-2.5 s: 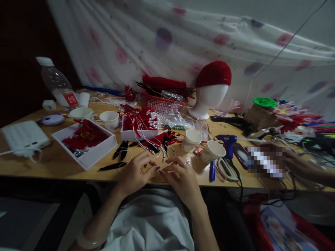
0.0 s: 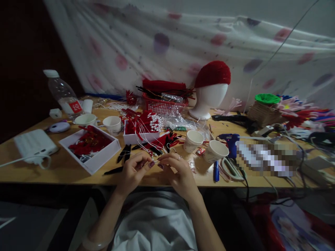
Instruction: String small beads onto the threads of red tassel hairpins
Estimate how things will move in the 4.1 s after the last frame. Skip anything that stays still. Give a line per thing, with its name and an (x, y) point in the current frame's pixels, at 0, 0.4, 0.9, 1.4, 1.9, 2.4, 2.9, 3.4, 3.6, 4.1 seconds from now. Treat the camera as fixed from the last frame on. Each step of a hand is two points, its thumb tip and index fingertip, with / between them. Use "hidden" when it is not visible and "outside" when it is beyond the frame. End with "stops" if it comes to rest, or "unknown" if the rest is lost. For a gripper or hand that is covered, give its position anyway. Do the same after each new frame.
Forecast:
thin white beading thread: (157, 163) (157, 166) (158, 166) (164, 161) (163, 168) (169, 169) (163, 181) (162, 181) (163, 181) (143, 177)
left hand: (153, 161)/(151, 166) (155, 162)/(153, 167) (154, 162)/(153, 166) (149, 156)/(147, 161) (160, 166)/(164, 168) (166, 169)/(168, 165) (161, 178)/(160, 183) (165, 180)/(161, 184) (163, 180)/(159, 184) (114, 158)/(117, 157)
right hand: (162, 164)/(157, 168) (161, 167)/(160, 171) (161, 168)/(160, 173) (183, 166)/(183, 173) (166, 165)/(159, 162) (168, 169)/(164, 169) (166, 180)/(161, 183) (166, 184)/(160, 184) (167, 182)/(160, 185) (172, 178)/(169, 177)

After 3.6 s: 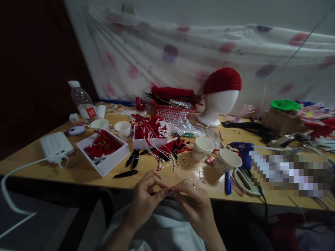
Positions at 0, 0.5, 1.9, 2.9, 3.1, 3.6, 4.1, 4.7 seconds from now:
thin white beading thread: (171, 190) (151, 184) (155, 173) (180, 181) (180, 182) (181, 181) (177, 182) (177, 183)
left hand: (171, 188)/(167, 192) (125, 162)/(128, 162) (123, 145)/(119, 157) (181, 175)/(177, 175) (180, 175)/(176, 176) (181, 176)/(179, 177) (176, 176)/(176, 177) (177, 178)/(179, 179)
right hand: (175, 191)/(168, 194) (180, 187)/(177, 185) (182, 173)/(180, 173) (183, 184)/(179, 188) (182, 185)/(179, 187) (183, 185)/(180, 189) (181, 187)/(178, 191) (180, 188)/(178, 191)

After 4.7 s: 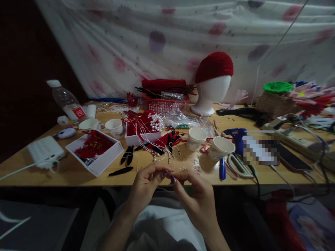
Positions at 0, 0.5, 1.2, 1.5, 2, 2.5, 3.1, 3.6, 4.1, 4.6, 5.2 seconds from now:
thin white beading thread: (170, 175) (168, 175) (167, 175) (155, 164) (152, 163) (157, 168) (162, 170) (165, 170) (165, 159) (167, 162) (176, 156)
left hand: (169, 170)/(173, 171) (167, 173)/(166, 173) (162, 168)/(163, 176) (139, 159)/(140, 161) (126, 160)/(128, 162) (129, 163)/(131, 164) (137, 163)/(139, 164) (137, 164)/(140, 166) (132, 153)/(128, 154) (127, 150)/(123, 146) (154, 133)/(149, 127)
right hand: (173, 179)/(171, 182) (172, 179)/(168, 180) (168, 177)/(162, 177) (170, 170)/(168, 173) (178, 165)/(179, 166) (188, 163)/(190, 165) (190, 166)/(192, 168) (192, 169)/(195, 172) (199, 168)/(201, 169) (193, 172)/(195, 172) (197, 165)/(196, 163)

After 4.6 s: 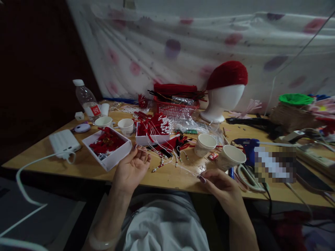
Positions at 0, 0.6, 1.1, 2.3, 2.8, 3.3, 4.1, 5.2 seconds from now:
thin white beading thread: (175, 165) (186, 160) (179, 161) (174, 167) (176, 165) (175, 172) (174, 173) (181, 165)
left hand: (137, 149)/(135, 145) (166, 136)/(163, 130) (183, 158)/(176, 148) (166, 157)/(168, 155) (180, 167)/(178, 159) (175, 168)/(171, 163) (172, 169)/(167, 168) (154, 156)/(150, 157)
right hand: (201, 178)/(203, 179) (206, 172)/(205, 170) (186, 158)/(177, 169) (179, 164)/(179, 172) (182, 160)/(181, 168) (178, 167)/(177, 176) (177, 172)/(173, 182) (208, 160)/(210, 174)

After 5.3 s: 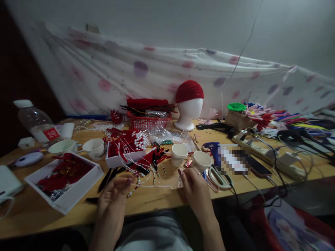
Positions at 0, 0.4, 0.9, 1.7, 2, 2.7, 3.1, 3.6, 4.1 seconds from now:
thin white beading thread: (156, 186) (156, 188) (152, 190) (163, 185) (172, 184) (165, 186) (161, 195) (163, 191) (153, 176)
left hand: (130, 180)/(127, 182) (157, 193)/(152, 194) (149, 185)/(149, 185) (152, 185)/(165, 178) (172, 199)/(180, 192) (156, 190)/(153, 199) (161, 211)/(167, 208) (159, 191)/(158, 198) (147, 178)/(148, 183)
right hand: (181, 171)/(182, 178) (159, 185)/(154, 202) (157, 191)/(156, 200) (168, 184)/(166, 191) (175, 178)/(174, 183) (177, 173)/(177, 173) (166, 182)/(168, 189) (162, 185)/(165, 193) (155, 172)/(160, 184)

